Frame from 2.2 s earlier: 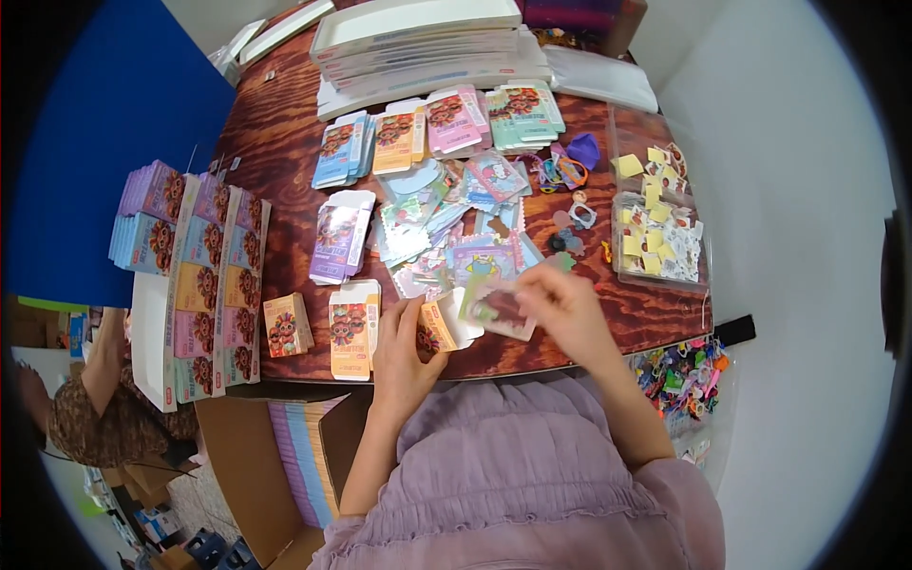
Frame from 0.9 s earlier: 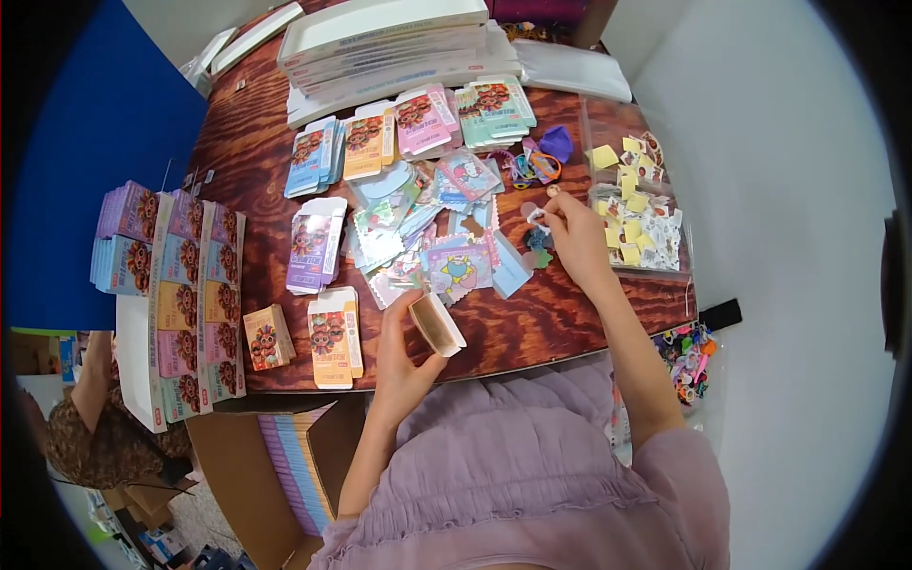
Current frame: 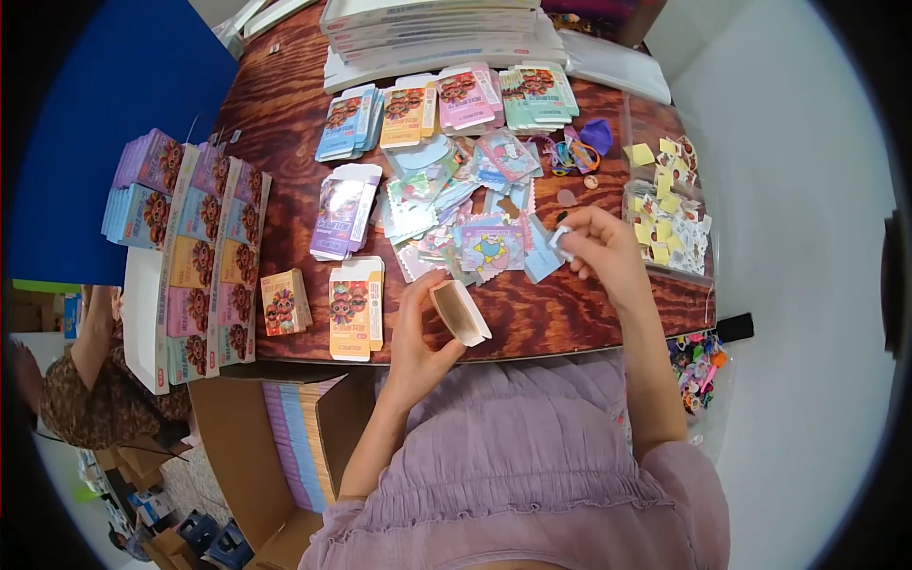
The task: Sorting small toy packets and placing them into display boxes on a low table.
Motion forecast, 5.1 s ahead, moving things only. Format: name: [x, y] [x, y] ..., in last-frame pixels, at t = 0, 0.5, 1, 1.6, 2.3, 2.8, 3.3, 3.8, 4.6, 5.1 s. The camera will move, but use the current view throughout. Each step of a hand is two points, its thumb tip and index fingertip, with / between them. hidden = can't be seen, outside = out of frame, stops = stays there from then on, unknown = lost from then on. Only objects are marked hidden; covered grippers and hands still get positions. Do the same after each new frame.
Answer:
orange toy carton: [456, 313] [465, 301] [467, 298] [513, 294] [521, 306] [516, 311] [512, 309] [513, 315] [493, 304] [477, 300]
white hair tie: [561, 242] [504, 283] [500, 279] hidden hidden hidden hidden hidden hidden hidden
small bunch of stickers: hidden hidden hidden hidden hidden hidden [695, 228] [691, 231] [534, 292] [492, 287]
left hand: [469, 336]/[442, 277] [472, 327]/[447, 274] [477, 318]/[454, 265] [517, 323]/[500, 267] [524, 336]/[513, 276] [520, 340]/[508, 280] [517, 341]/[506, 279] [515, 345]/[504, 281] [496, 324]/[481, 271] [488, 317]/[464, 269]
right hand: [564, 239]/[561, 230] [510, 286]/[510, 268] [497, 287]/[500, 270] [682, 252]/[684, 252] [685, 241]/[684, 238] [678, 236]/[681, 230] [686, 236]/[688, 228] [680, 236]/[683, 234] [536, 297]/[540, 281] [502, 300]/[500, 281]

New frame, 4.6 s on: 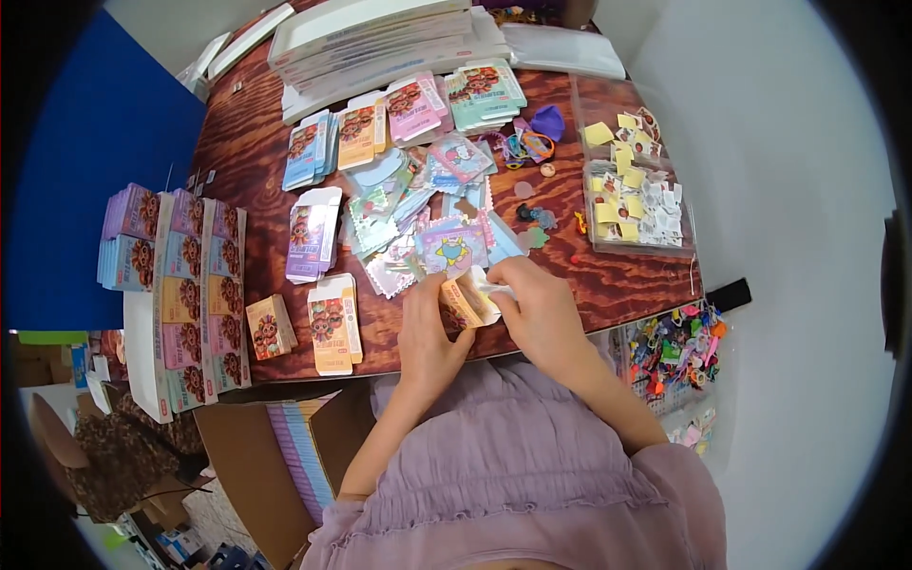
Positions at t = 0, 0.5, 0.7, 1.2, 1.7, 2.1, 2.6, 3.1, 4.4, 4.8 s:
orange toy carton: [460, 306] [445, 304] [442, 305] [428, 310] [433, 305] [463, 327] [478, 354] [474, 372] [468, 375] [476, 375]
small bunch of stickers: [493, 289] [451, 290] [446, 293] [423, 307] [439, 311] hidden hidden hidden hidden hidden
left hand: [468, 325]/[443, 275] [459, 320]/[425, 276] [457, 324]/[420, 280] [455, 337]/[412, 290] [460, 327]/[409, 292] [454, 340]/[426, 295] [471, 365]/[444, 317] [466, 377]/[442, 320] [456, 358]/[449, 335] [469, 364]/[457, 336]
right hand: [496, 294]/[497, 277] [463, 301]/[457, 283] [457, 305]/[449, 287] [442, 326]/[431, 302] [462, 322]/[458, 298] [481, 295]/[476, 288] [490, 324]/[485, 321] [488, 345]/[481, 338] [477, 352]/[461, 339] [483, 348]/[469, 342]

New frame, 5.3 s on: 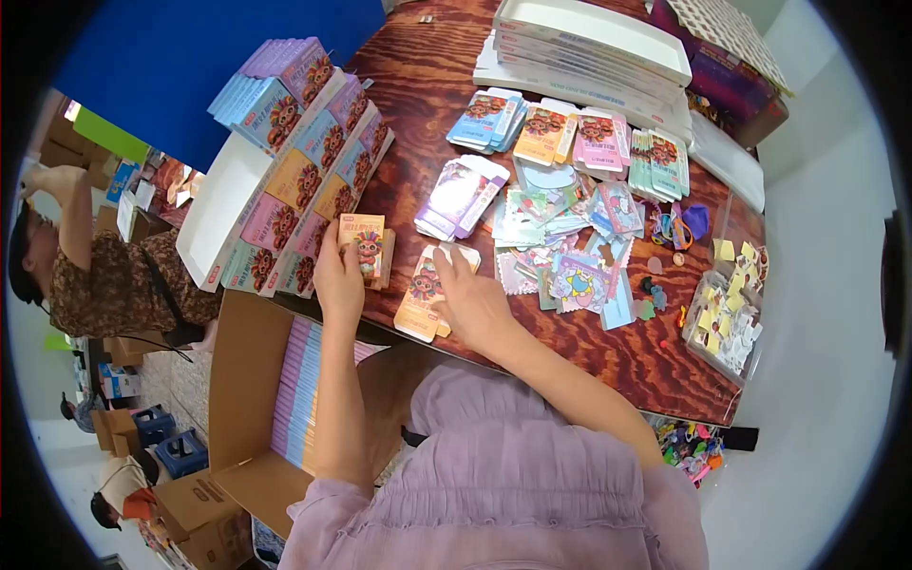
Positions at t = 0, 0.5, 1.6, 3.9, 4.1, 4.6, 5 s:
orange toy carton: [429, 291] [470, 341] [569, 344] [515, 294] [514, 296] [527, 310] [534, 314]
purple cartoon toy packet: [579, 282] [579, 282] [579, 282] [603, 268] [590, 275] [582, 322] [577, 310]
left hand: [353, 246]/[337, 221] [486, 361]/[492, 322] [543, 348]/[547, 307] [493, 322]/[494, 264] [493, 319]/[494, 266] [499, 327]/[513, 278] [529, 342]/[527, 285]
right hand: [440, 304]/[445, 259] [479, 330]/[480, 321] [593, 331]/[590, 322] [600, 286]/[616, 272] [603, 288]/[602, 281] [593, 309]/[597, 302] [579, 290]/[597, 269]

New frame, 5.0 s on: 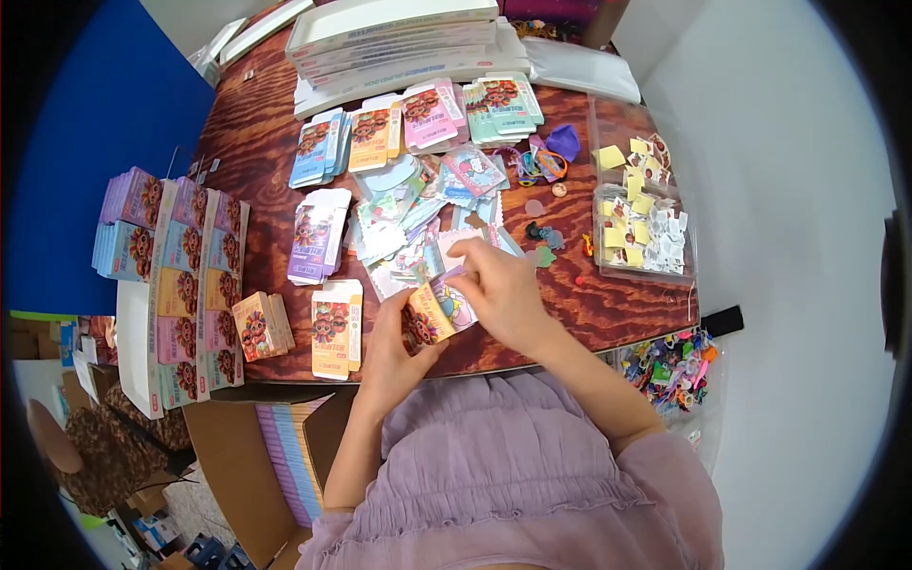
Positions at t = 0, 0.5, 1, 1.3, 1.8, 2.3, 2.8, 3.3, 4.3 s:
orange toy carton: [428, 316] [426, 307] [422, 311] [427, 304] [439, 308] [436, 304] [444, 312] [447, 317] [457, 313]
purple cartoon toy packet: [455, 299] [431, 303] [427, 305] hidden hidden hidden hidden hidden hidden
orange hair tie with purple bow: [547, 164] [547, 164] [536, 174] [518, 213] [459, 287] [458, 294] [458, 312] [465, 299] [466, 311]
left hand: [439, 343]/[410, 292] [443, 338]/[410, 286] [437, 338]/[405, 289] [436, 334]/[404, 283] [447, 333]/[418, 280] [452, 325]/[419, 275] [462, 338]/[431, 288] [456, 348]/[434, 293] [470, 338]/[441, 286]
right hand: [451, 277]/[458, 249] [511, 204]/[505, 184] [550, 182]/[550, 178] [534, 209]/[529, 209] [467, 279]/[463, 269] [465, 293]/[456, 269] [466, 310]/[452, 287] [481, 296]/[474, 284] [481, 326]/[484, 314]

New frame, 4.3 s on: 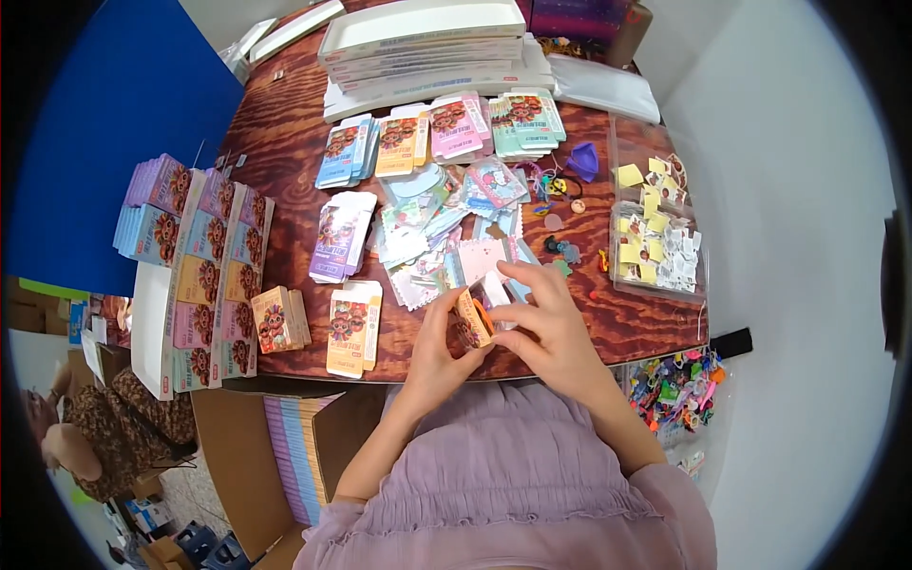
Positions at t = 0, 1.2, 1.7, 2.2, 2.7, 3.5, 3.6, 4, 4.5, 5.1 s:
orange toy carton: [476, 318] [471, 318] [485, 324] [511, 317] [534, 333] [619, 246] [620, 227] [612, 224] [623, 250] [613, 222]
orange hair tie with purple bow: [484, 316] [479, 325] [490, 333] [518, 323] [540, 339] hidden hidden hidden hidden hidden
small bunch of stickers: hidden hidden [649, 223] [663, 236] [683, 245] [683, 236] [662, 246] [641, 239] [669, 233] [651, 238]
left hand: [486, 344]/[461, 292] [483, 347]/[462, 294] [490, 357]/[473, 299] [513, 356]/[498, 290] [530, 374]/[532, 307] [622, 277]/[630, 230] [621, 256]/[631, 214] [609, 246]/[623, 206] [622, 273]/[631, 235] [610, 232]/[625, 212]
right hand: [498, 331]/[502, 320] [649, 261]/[647, 259] [652, 222]/[659, 224] [660, 236]/[656, 235] [684, 241]/[683, 225] [682, 229]/[674, 215] [659, 245]/[651, 226] [642, 240]/[643, 247] [664, 234]/[656, 238] [646, 242]/[645, 234]

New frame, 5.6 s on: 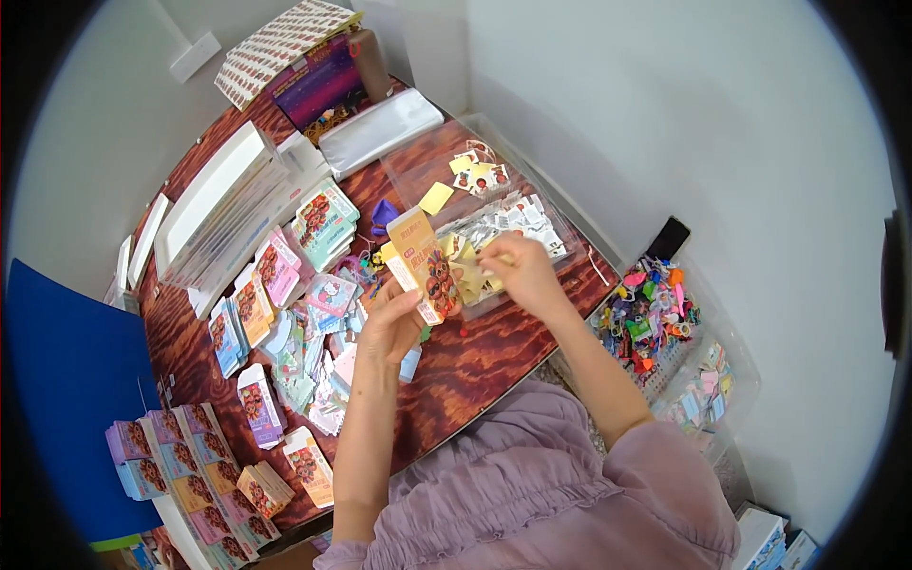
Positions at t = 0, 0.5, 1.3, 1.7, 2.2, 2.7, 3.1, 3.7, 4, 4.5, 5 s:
orange toy carton: [423, 272] [441, 287] [417, 386] [415, 393] [411, 376] [386, 400] [375, 401] [359, 407] [369, 419] [378, 395] [397, 402]
small bunch of stickers: [486, 262] [515, 201] [524, 192] [515, 199] [477, 243] [391, 374] [364, 399] [350, 405] hidden hidden hidden
left hand: [419, 293]/[435, 255] [449, 307]/[446, 267] [425, 410]/[419, 365] [424, 417]/[416, 371] [427, 405]/[391, 366] [401, 417]/[356, 387] [396, 414]/[346, 391] [397, 409]/[339, 393] [410, 416]/[356, 391] stops
right hand: [480, 265]/[481, 260] [520, 205]/[511, 201] [514, 203]/[520, 199] [521, 208]/[520, 204] [478, 250]/[470, 227] [400, 378]/[388, 361] [383, 398]/[358, 389] [367, 399]/[329, 389] [366, 410]/[330, 405] [392, 395]/[360, 379] [398, 368]/[389, 364]

